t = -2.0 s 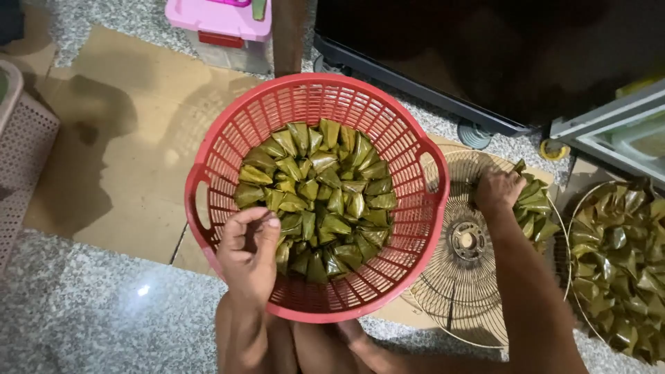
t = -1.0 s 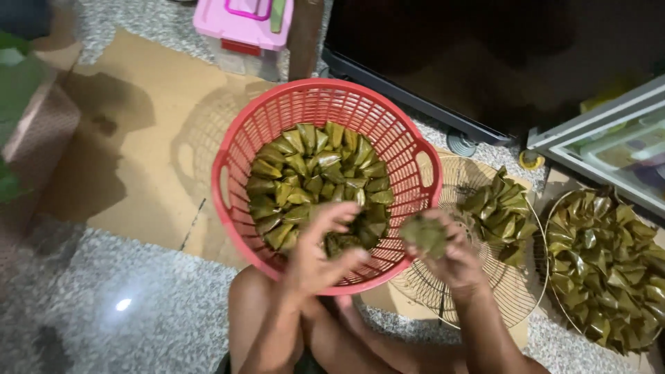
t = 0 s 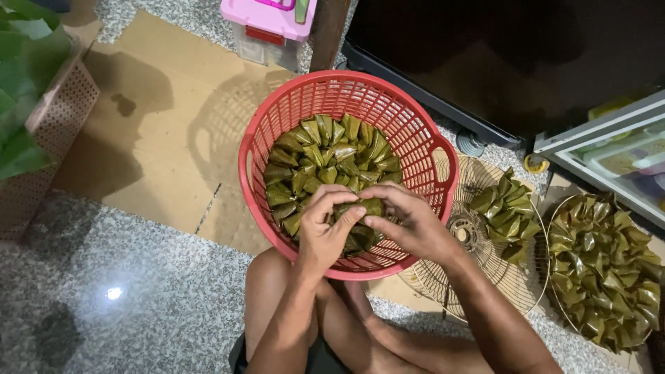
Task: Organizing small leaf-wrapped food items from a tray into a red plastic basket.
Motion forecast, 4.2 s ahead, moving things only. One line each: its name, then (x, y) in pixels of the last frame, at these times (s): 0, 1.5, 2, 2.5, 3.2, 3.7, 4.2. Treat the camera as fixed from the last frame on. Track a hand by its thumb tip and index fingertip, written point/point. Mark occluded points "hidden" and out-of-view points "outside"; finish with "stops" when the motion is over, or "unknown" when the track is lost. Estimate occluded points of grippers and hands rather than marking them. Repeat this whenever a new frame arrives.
leaf-wrapped food parcel: (359, 211) (352, 193) hidden hidden hidden hidden hidden
leaf-wrapped food parcel: hidden hidden hidden hidden (488, 200) (451, 232) (413, 231)
left hand: (363, 208)/(358, 198) (314, 186)/(309, 181) (325, 184)/(316, 178) (323, 189)/(315, 184) (331, 188)/(325, 182) (414, 240)/(412, 207) (414, 242)/(414, 219)
right hand: (371, 223)/(362, 195) (367, 198)/(357, 197) (450, 185)/(451, 178) (486, 214)/(485, 196) (479, 204)/(495, 188) (424, 247)/(445, 210) (408, 247)/(420, 213)

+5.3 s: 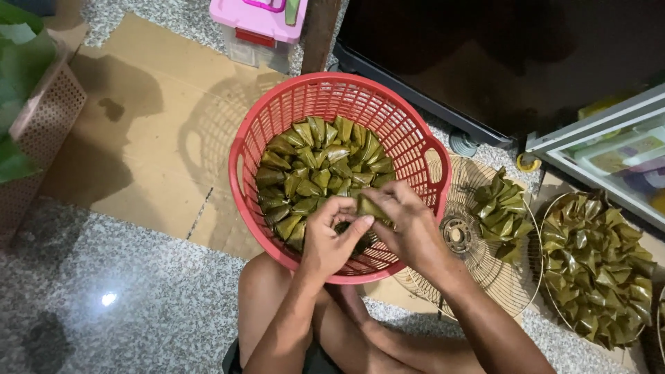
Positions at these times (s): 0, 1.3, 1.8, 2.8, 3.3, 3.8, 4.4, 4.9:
leaf-wrapped food parcel: (372, 209) (332, 188) (320, 186) hidden hidden hidden hidden hidden
leaf-wrapped food parcel: hidden hidden hidden hidden hidden hidden (483, 212) (503, 226)
left hand: (372, 220)/(365, 203) (299, 193)/(291, 183) (300, 193)/(293, 184) (306, 190)/(298, 179) (309, 188)/(304, 179) (311, 190)/(303, 178) (315, 189)/(310, 180) (334, 194)/(328, 178)
right hand: (368, 221)/(364, 194) (342, 199)/(329, 190) (334, 194)/(331, 196) (428, 166)/(434, 151) (486, 220)/(500, 215) (482, 209)/(496, 200) (476, 223)/(484, 206) (480, 218)/(510, 215)

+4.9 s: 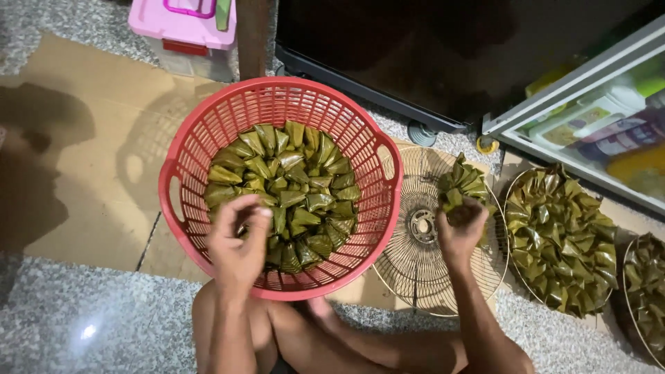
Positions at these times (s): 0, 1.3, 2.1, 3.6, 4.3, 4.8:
leaf-wrapped food parcel: (460, 214) (332, 265) (259, 204) (260, 188) hidden hidden
left hand: (269, 213)/(259, 198) (319, 270)/(312, 263) (193, 220)/(183, 210) (191, 214)/(184, 209) (205, 204)/(195, 203) (203, 212)/(192, 205)
right hand: (437, 208)/(465, 202) (336, 272)/(339, 257) (274, 214)/(267, 195) (259, 193)/(261, 190) (435, 173)/(443, 168) (447, 171)/(469, 174)

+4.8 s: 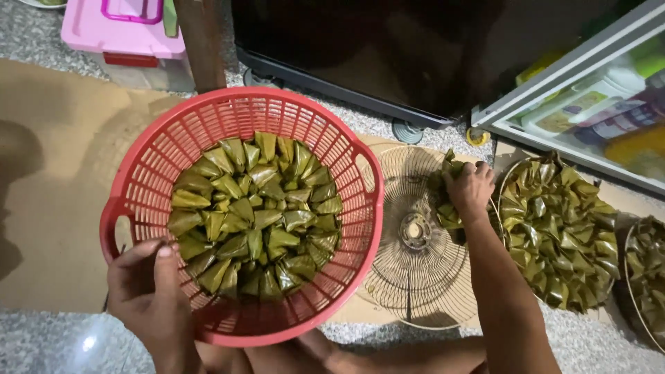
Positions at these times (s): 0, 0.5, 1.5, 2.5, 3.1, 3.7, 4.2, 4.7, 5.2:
leaf-wrapped food parcel: (453, 168) (453, 165) (333, 261) (330, 272) (317, 273) (339, 280) (333, 282) (285, 192) (283, 171)
left hand: (167, 255)/(153, 249) (178, 254)/(165, 245) (342, 292)/(319, 244) (336, 286)/(324, 274) (316, 281)/(312, 268) (337, 298)/(338, 280) (320, 292)/(318, 280) (184, 261)/(175, 256) (193, 257)/(185, 252)
right hand: (442, 170)/(465, 171) (452, 170)/(457, 168) (342, 302)/(352, 265) (347, 269)/(357, 270) (327, 306)/(329, 275) (350, 284)/(343, 257) (335, 293)/(326, 266) (291, 204)/(286, 192) (291, 188)/(286, 186)

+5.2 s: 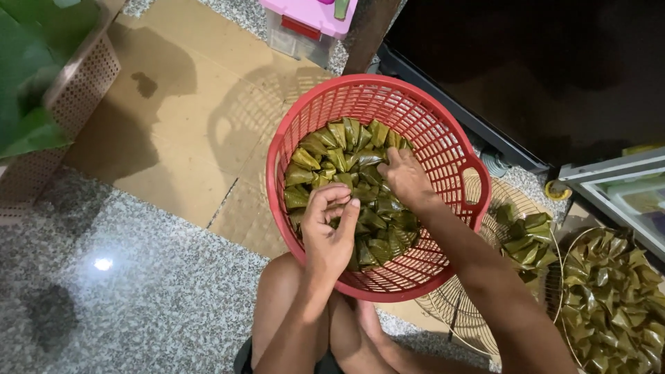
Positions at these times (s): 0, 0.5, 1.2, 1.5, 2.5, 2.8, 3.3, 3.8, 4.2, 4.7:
leaf-wrapped food parcel: (506, 213) (506, 213) (506, 213) (506, 213) (541, 242) (491, 246) (432, 231) (422, 193) (374, 153) (352, 155)
left hand: (356, 199)/(349, 193) (360, 198)/(352, 192) (371, 207)/(364, 196) (373, 203)/(366, 193) (392, 218)/(387, 202) (445, 268)/(443, 229) (432, 255)/(421, 234) (380, 216)/(372, 205) (327, 192)/(317, 184) (325, 190)/(319, 184)
right hand: (389, 178)/(385, 174) (394, 171)/(387, 163) (479, 195)/(491, 193) (503, 227)/(516, 225) (556, 249)/(545, 245) (506, 270)/(513, 242) (431, 266)/(453, 239) (406, 212)/(424, 190) (368, 162)/(375, 141) (353, 167)/(351, 146)

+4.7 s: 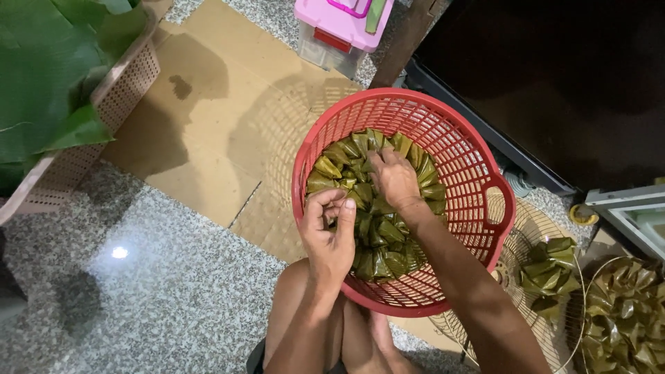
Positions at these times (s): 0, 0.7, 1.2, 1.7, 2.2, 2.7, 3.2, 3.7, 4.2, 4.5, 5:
leaf-wrapped food parcel: (548, 308) (548, 308) (548, 308) (557, 306) (546, 307) (562, 311) (558, 318) (518, 286) (382, 247) (363, 248) (359, 244)
left hand: (351, 200)/(345, 193) (353, 198)/(344, 190) (356, 198)/(344, 191) (357, 198)/(346, 193) (360, 201)/(351, 196) (358, 203)/(351, 194) (365, 202)/(357, 198) (370, 206)/(362, 200) (370, 207)/(361, 200) (371, 207)/(362, 200) (376, 204)/(367, 196)
right hand: (372, 176)/(372, 156) (370, 171)/(373, 161) (393, 187)/(400, 175) (535, 296)/(567, 304) (540, 303)/(558, 312) (555, 306)/(565, 311) (580, 333)/(575, 312) (523, 317)/(525, 266) (377, 264)/(385, 239) (361, 264)/(363, 237) (362, 250)/(363, 253)

